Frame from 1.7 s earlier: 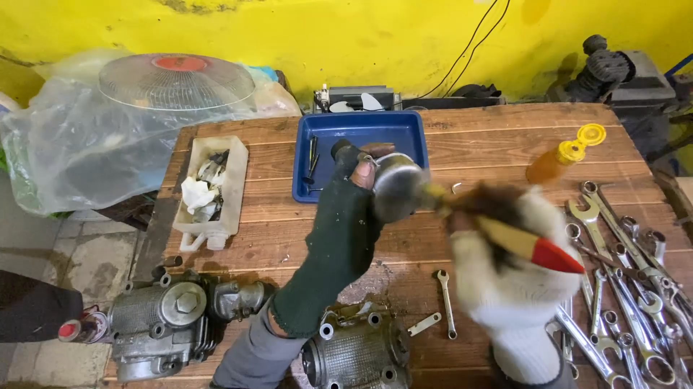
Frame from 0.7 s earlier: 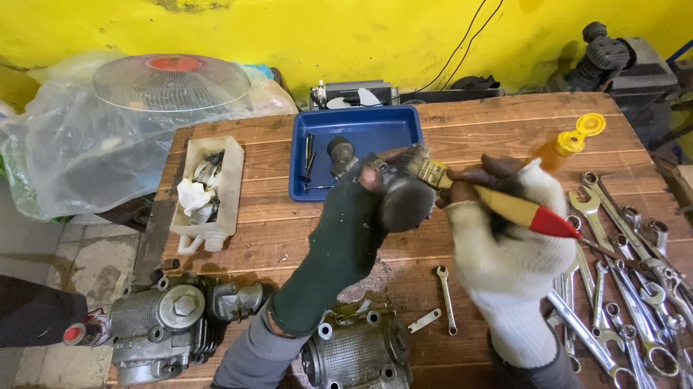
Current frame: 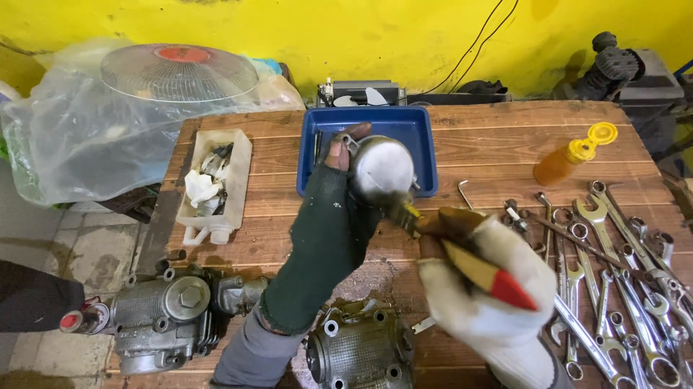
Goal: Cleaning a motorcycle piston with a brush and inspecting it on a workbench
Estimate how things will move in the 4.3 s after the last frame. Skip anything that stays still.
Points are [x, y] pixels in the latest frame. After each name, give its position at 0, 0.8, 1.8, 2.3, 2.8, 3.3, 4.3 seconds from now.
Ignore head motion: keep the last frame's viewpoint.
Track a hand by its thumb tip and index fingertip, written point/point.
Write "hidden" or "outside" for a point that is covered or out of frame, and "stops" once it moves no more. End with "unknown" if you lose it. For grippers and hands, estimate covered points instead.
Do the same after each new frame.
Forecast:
wooden paintbrush with red tip: [457, 254] [459, 242] [520, 260] [491, 259] [551, 229] [565, 222] [525, 240]
left hand: [340, 146]/[365, 134] [339, 145]/[371, 133] [332, 154]/[368, 139] [349, 154]/[376, 137] [337, 158]/[374, 140] [325, 162]/[369, 141] [327, 159]/[371, 136]
right hand: [432, 248]/[452, 216] [439, 244]/[442, 207] [489, 249]/[478, 222] [467, 236]/[458, 221] [531, 224]/[579, 188] [554, 218]/[583, 187] [504, 233]/[538, 208]

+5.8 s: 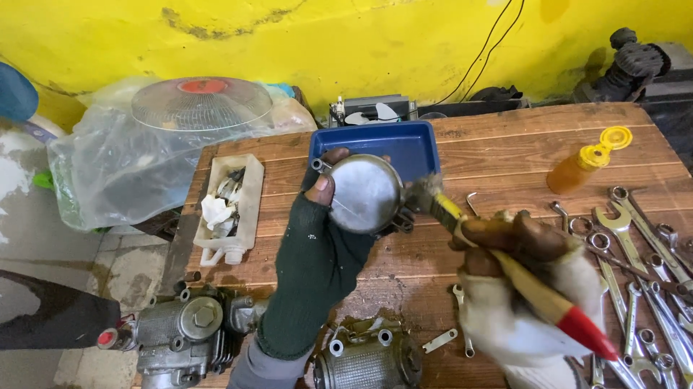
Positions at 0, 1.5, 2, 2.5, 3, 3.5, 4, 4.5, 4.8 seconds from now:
round metal engine cover (piston-like part): [364, 194] [407, 216] [407, 219] [401, 214] [389, 207] [390, 204] [413, 230] [418, 236] [405, 250]
wooden paintbrush with red tip: [507, 265] [477, 290] [509, 267] [535, 277] [448, 283] [513, 263] [553, 242] [557, 253] [592, 242]
left hand: [322, 185]/[343, 156] [422, 245]/[410, 173] [431, 235]/[420, 175] [411, 240]/[404, 169] [398, 228]/[371, 153] [411, 227]/[375, 157] [418, 254]/[405, 191] [418, 270]/[415, 211] [409, 279]/[380, 199]
right hand: [503, 237]/[488, 227] [471, 253]/[453, 261] [495, 247]/[530, 230] [508, 272]/[544, 242] [429, 283]/[440, 247] [484, 254]/[532, 217] [538, 247]/[576, 190] [518, 246]/[541, 192] [575, 246]/[642, 202]

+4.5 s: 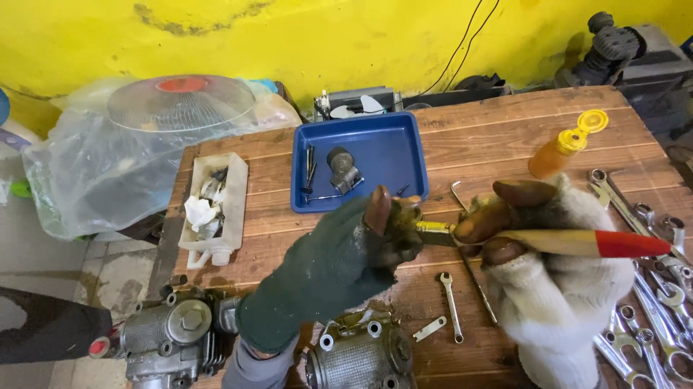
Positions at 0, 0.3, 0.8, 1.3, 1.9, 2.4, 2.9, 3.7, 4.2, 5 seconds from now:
round metal engine cover (piston-like part): [398, 229] [385, 244] [384, 242] [381, 234] [387, 237] [367, 230] [341, 214] [328, 193] stops
wooden paintbrush with red tip: [531, 240] [564, 227] [551, 228] [537, 248] [543, 234] [549, 225] [526, 239] [504, 244] [501, 244] [496, 244]
left hand: [401, 262]/[393, 205] [391, 272]/[355, 195] [395, 270]/[349, 186] [389, 266]/[351, 179] [392, 269]/[358, 186] [364, 267]/[327, 171] [307, 230]/[305, 163] [311, 204]/[297, 140] [315, 201]/[302, 147] [314, 196]/[307, 144]
right hand: [493, 235]/[515, 180] [549, 232]/[609, 186] [532, 232]/[576, 180] [506, 230]/[537, 188] [517, 222]/[547, 177] [533, 218]/[559, 172] [505, 226]/[546, 181] [477, 235]/[502, 192] [469, 235]/[496, 193] [465, 235]/[499, 191]

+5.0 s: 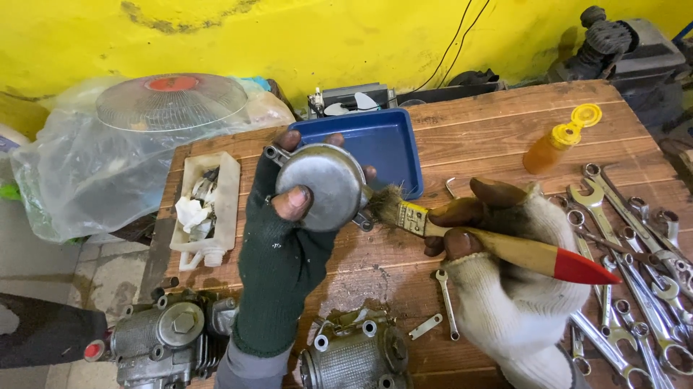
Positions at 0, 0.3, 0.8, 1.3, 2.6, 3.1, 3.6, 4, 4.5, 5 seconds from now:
round metal engine cover (piston-like part): [321, 187] [325, 186] [328, 181] [336, 178] [334, 174] [331, 177] [336, 180] [345, 181] [347, 185] [357, 191]
wooden paintbrush with red tip: [489, 242] [493, 242] [482, 237] [487, 228] [503, 242] [501, 252] [484, 253] [485, 250] [495, 250] [483, 260]
left hand: [303, 195]/[296, 141] [300, 195]/[298, 140] [293, 210]/[291, 124] [314, 210]/[302, 127] [277, 179]/[330, 143] [273, 184]/[324, 145] [284, 185]/[336, 148] [331, 200]/[326, 149] [375, 229]/[340, 151] [390, 223]/[338, 147]
right hand: [458, 233]/[492, 187] [460, 233]/[495, 188] [451, 227]/[483, 182] [460, 221]/[491, 179] [478, 234]/[519, 194] [475, 245]/[510, 202] [459, 247]/[497, 203] [453, 240]/[479, 200] [463, 235]/[495, 192] [450, 241]/[472, 216]

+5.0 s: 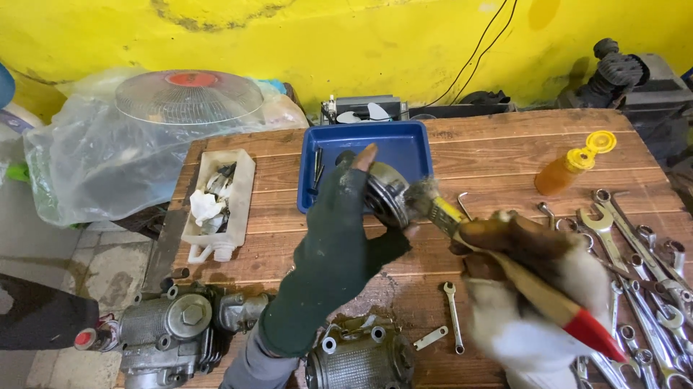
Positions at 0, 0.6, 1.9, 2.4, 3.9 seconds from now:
round metal engine cover (piston-like part): [388, 194] [383, 189] [404, 203] [398, 199] [394, 215]
wooden paintbrush with red tip: [511, 270] [490, 281] [551, 250] [483, 285] [547, 241]
left hand: [416, 228]/[374, 151] [402, 216]/[371, 157] [426, 243]/[396, 165] [412, 234]/[391, 162] [380, 246]/[377, 147]
right hand: [478, 250]/[502, 226] [456, 269]/[484, 228] [527, 243]/[582, 200] [470, 251]/[456, 246] [535, 245]/[548, 192]

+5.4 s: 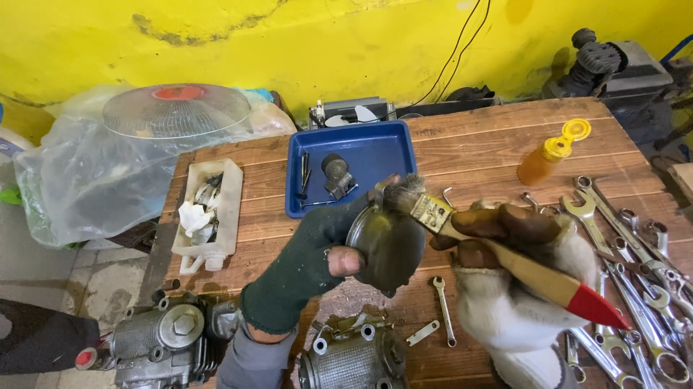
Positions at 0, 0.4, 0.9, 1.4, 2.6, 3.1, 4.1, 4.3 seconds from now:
round metal engine cover (piston-like part): [387, 246] [390, 247] [379, 215] [384, 216] [372, 203] [378, 229] [389, 234] [386, 226]
wooden paintbrush with red tip: [500, 254] [507, 257] [501, 277] [460, 265] [501, 273] [511, 205] [527, 202] [506, 221]
left hand: [358, 259]/[402, 203] [379, 266]/[399, 208] [393, 252]/[371, 165] [395, 245]/[375, 169] [350, 218]/[367, 163] [347, 230]/[390, 204] [362, 241]/[405, 206] [367, 241]/[395, 191]
right hand: [473, 243]/[510, 219] [484, 234]/[520, 220] [479, 255]/[492, 254] [438, 252]/[443, 223] [471, 264]/[509, 217] [508, 214]/[513, 166] [515, 198]/[528, 159] [499, 228]/[497, 183]

